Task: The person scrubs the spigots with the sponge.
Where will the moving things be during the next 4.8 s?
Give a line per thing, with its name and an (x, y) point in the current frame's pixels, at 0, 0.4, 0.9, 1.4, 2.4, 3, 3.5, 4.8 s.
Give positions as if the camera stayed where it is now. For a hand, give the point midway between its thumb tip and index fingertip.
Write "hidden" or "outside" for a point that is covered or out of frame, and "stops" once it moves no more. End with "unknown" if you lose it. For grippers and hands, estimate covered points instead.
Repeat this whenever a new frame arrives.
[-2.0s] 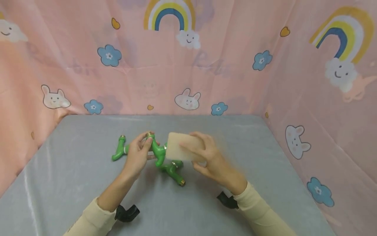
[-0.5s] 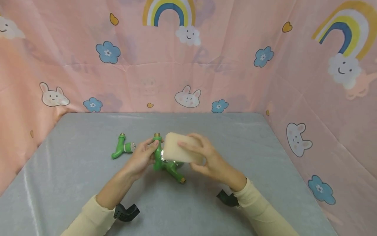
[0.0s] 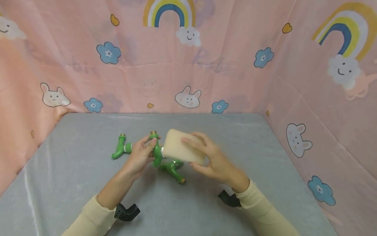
cream rectangular sponge: (183, 146) (195, 143) (189, 144) (191, 141) (179, 148) (187, 141) (186, 146) (184, 144)
green spigot with chrome cap: (157, 150) (156, 150) (158, 151) (160, 151) (157, 148) (161, 151) (156, 145) (152, 140)
left hand: (164, 137) (163, 137) (163, 137) (163, 136) (164, 137) (166, 135) (162, 133) (156, 130)
right hand: (192, 151) (202, 146) (196, 148) (197, 146) (188, 152) (195, 146) (194, 150) (191, 149)

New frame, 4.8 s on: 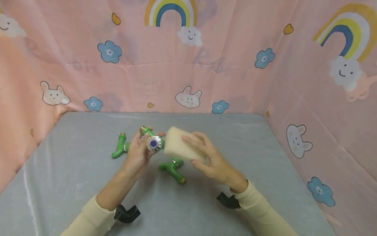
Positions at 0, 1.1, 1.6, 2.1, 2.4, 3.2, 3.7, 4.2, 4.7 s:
cream rectangular sponge: (184, 144) (185, 141) (195, 133) (190, 140) stops
green spigot with chrome cap: (153, 140) (159, 143) (158, 143) (155, 145) (152, 149) (148, 151) (147, 153) (149, 156) (148, 156)
left hand: (157, 130) (160, 135) (157, 133) (158, 133) (157, 134) (153, 138) (153, 140) (154, 144) (148, 138)
right hand: (191, 149) (193, 146) (201, 139) (197, 144) stops

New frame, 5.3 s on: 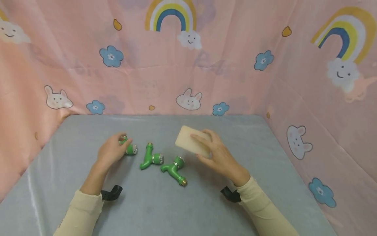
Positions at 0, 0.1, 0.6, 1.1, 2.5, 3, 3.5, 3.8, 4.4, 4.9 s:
cream rectangular sponge: (193, 141) (193, 141) (193, 141) (192, 142) (194, 140) (192, 139) (186, 142) (183, 144) (197, 138) (190, 140)
green spigot with chrome cap: (125, 147) (125, 148) (125, 148) (127, 147) (139, 133) (151, 136) (166, 148) (169, 153) (165, 145) (166, 149)
left hand: (135, 137) (134, 138) (130, 143) (135, 141) (147, 134) (159, 137) (174, 147) (178, 152) (171, 147) (177, 149)
right hand: (200, 144) (200, 145) (199, 145) (199, 146) (201, 143) (199, 143) (192, 147) (190, 150) (203, 143) (197, 145)

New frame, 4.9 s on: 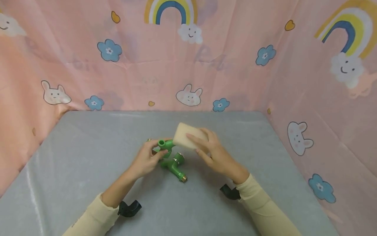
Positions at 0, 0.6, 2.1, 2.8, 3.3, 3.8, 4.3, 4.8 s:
left hand: (177, 146) (177, 146) (177, 152) (177, 147) (172, 145) (172, 142) (172, 140) (172, 138)

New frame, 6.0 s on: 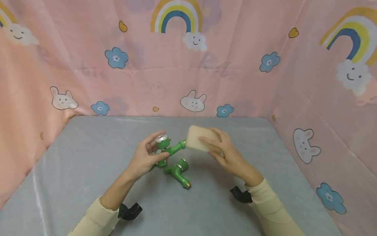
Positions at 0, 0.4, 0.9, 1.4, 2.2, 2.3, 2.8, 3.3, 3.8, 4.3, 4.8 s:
cream rectangular sponge: (203, 140) (198, 142) (205, 140) (196, 149) (189, 150) (190, 149) (197, 141) (193, 144) (195, 144) (202, 146) (201, 150)
green spigot with chrome cap: (168, 149) (169, 150) (172, 151) (171, 153) (167, 157) (167, 155) (167, 148) (165, 150) (166, 151) (169, 153) (169, 155)
left hand: (174, 143) (177, 149) (178, 151) (179, 152) (181, 154) (180, 152) (176, 147) (174, 146) (177, 150) (178, 153) (179, 154)
right hand: (209, 145) (206, 148) (211, 146) (204, 153) (196, 155) (197, 153) (205, 147) (201, 150) (203, 149) (208, 150) (207, 153)

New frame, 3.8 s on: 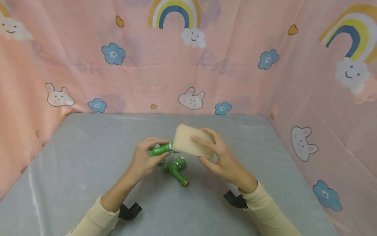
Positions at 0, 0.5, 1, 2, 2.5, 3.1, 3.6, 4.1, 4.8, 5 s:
cream rectangular sponge: (193, 142) (200, 144) (199, 148) (193, 143) (193, 141) (184, 150) (184, 146) (192, 142) (186, 145) (190, 143)
green spigot with chrome cap: (164, 149) (167, 151) (167, 153) (165, 150) (161, 145) (160, 143) (156, 140) (156, 141) (154, 139) (153, 137)
left hand: (175, 148) (175, 151) (176, 152) (175, 148) (166, 139) (164, 134) (162, 134) (161, 136) (170, 139) (168, 138)
right hand: (201, 147) (206, 148) (205, 151) (202, 146) (200, 146) (191, 154) (192, 152) (198, 147) (193, 151) (197, 147)

